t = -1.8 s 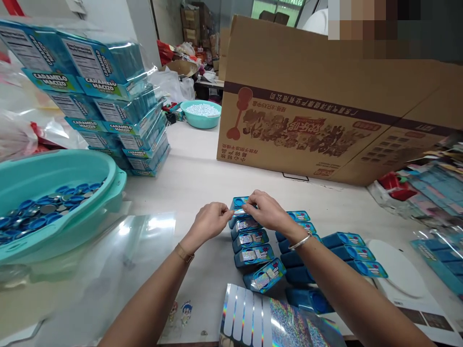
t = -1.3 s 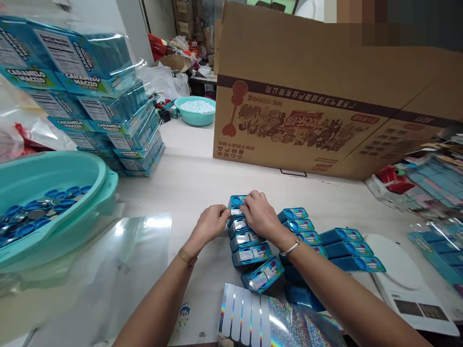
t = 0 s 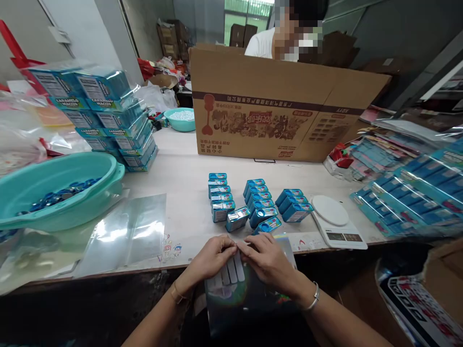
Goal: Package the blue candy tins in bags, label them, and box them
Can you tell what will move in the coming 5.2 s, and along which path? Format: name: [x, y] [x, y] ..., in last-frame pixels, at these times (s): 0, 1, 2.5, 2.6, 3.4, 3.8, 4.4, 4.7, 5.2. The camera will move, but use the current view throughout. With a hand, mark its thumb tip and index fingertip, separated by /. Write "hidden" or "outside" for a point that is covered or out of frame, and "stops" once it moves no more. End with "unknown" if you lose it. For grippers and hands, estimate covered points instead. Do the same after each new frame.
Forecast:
holographic sticker sheet: [250, 287] [247, 287] [251, 266] stops
row of six blue candy tins: [222, 200] [222, 200] [222, 200] [222, 200] [222, 200] [222, 200] [222, 200] [222, 201] [198, 195]
silver sticker strip: [239, 267] [237, 260] [210, 173] [208, 170] [210, 172] [212, 173] [216, 172] hidden hidden
left hand: [236, 248]/[233, 260] [233, 241]/[234, 254] [207, 178]/[207, 185] [205, 172]/[205, 179] [206, 176]/[204, 181] [211, 178]/[207, 184] [223, 223]/[200, 199] [238, 225]/[206, 206] [205, 213]/[187, 195]
right hand: [246, 254]/[236, 243] [248, 249]/[237, 243] [218, 171]/[222, 173] [216, 168]/[220, 165] [220, 174]/[217, 171] [221, 176]/[217, 172] [234, 209]/[226, 180] [214, 179]/[220, 167] [192, 171]/[192, 170]

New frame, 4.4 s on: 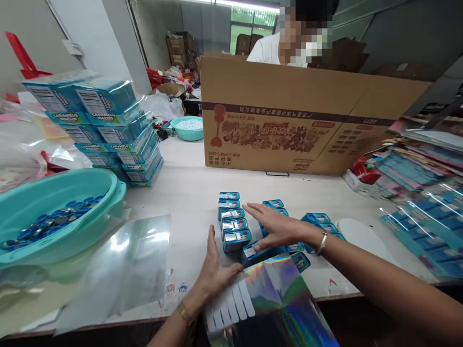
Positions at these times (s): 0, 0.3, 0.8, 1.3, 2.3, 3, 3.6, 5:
holographic sticker sheet: [264, 307] [264, 307] [264, 307] [282, 331] [270, 303] outside outside outside
row of six blue candy tins: [234, 226] [235, 228] [207, 219] [198, 218] stops
left hand: [237, 257]/[209, 224] [255, 259]/[216, 233] [215, 242]/[195, 218] [237, 286]/[224, 259] outside [302, 344]/outside outside/[320, 339] outside/[311, 346]
right hand: [253, 244]/[240, 203] [226, 202]/[232, 184] [200, 189]/[200, 188] [303, 253]/[294, 251] outside/[347, 309] [320, 328]/[306, 307] [325, 335]/[313, 313] [339, 333]/[329, 325]

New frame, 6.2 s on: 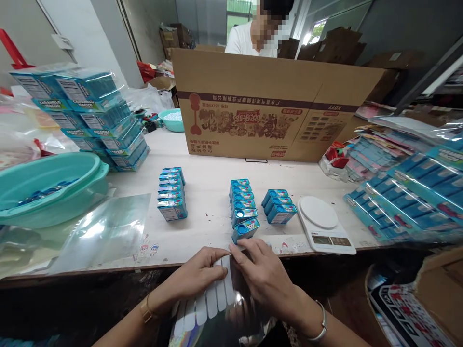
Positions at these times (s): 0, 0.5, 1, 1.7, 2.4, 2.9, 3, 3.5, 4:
holographic sticker sheet: [226, 304] [226, 300] [226, 302] [226, 302] [237, 300] [249, 305] stops
silver sticker strip: hidden hidden hidden hidden [250, 238] [243, 232] [240, 230] [242, 241] [247, 250]
left hand: [225, 275]/[239, 271] [224, 274]/[242, 265] [221, 280]/[240, 274] [223, 280]/[240, 271] [220, 267]/[221, 265] [230, 246]/[239, 234] [233, 247]/[238, 229] [247, 250]/[245, 248] [240, 252]/[236, 242]
right hand: [245, 262]/[232, 244] [252, 283]/[234, 268] [246, 280]/[233, 275] [252, 288]/[235, 275] [260, 236]/[260, 239] [250, 222]/[250, 222] [248, 224]/[249, 224] [250, 227]/[252, 231] unknown

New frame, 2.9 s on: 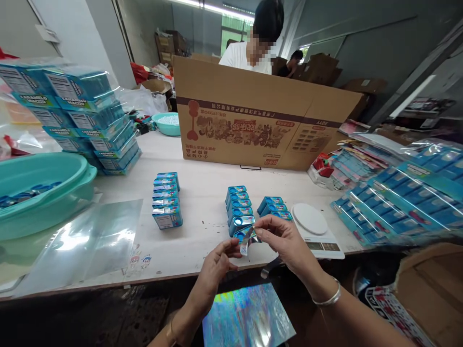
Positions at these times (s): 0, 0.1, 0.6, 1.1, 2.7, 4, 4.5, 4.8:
silver sticker strip: [247, 240] [243, 238] [243, 250] [248, 258] [245, 235] [245, 231] stops
silver sticker strip: hidden hidden [254, 251] hidden [257, 200] [242, 219] [242, 218] [239, 221]
left hand: [234, 255]/[240, 242] [238, 256]/[239, 237] [250, 259]/[246, 257] [242, 261]/[236, 251] [240, 234]/[238, 232] [235, 217]/[235, 229] stops

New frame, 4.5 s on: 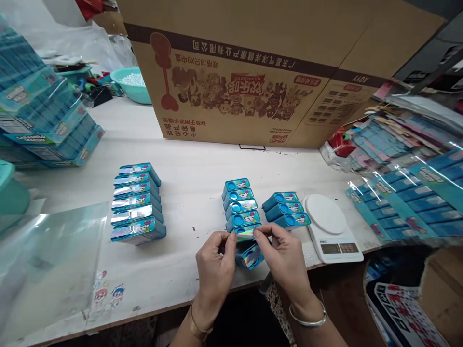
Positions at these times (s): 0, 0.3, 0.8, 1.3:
silver sticker strip: [266, 283] [272, 277] [281, 266] [270, 275]
left hand: [233, 235]/[234, 246] [232, 231]/[233, 244] [222, 252]/[222, 244] [258, 278]/[255, 289]
right hand: [256, 231]/[254, 236] [252, 230]/[252, 236] [271, 225]/[272, 222] [277, 234]/[274, 227]

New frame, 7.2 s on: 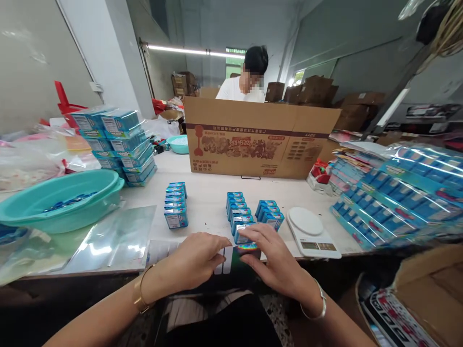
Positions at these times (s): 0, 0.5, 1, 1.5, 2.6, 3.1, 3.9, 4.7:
holographic sticker sheet: [213, 265] [213, 269] [216, 252] [213, 251] [216, 249] stops
left hand: [220, 257]/[232, 255] [222, 239]/[230, 242] [223, 226]/[219, 238] [221, 226]/[216, 237] [222, 227]/[217, 240] [221, 226]/[217, 238] [220, 227]/[216, 241] [221, 229]/[217, 243]
right hand: [248, 254]/[239, 237] [238, 236]/[226, 232] [236, 228]/[226, 219] [239, 231]/[229, 227] [244, 228]/[233, 219] [243, 227]/[235, 214] [240, 230]/[234, 219] [244, 230]/[234, 224]

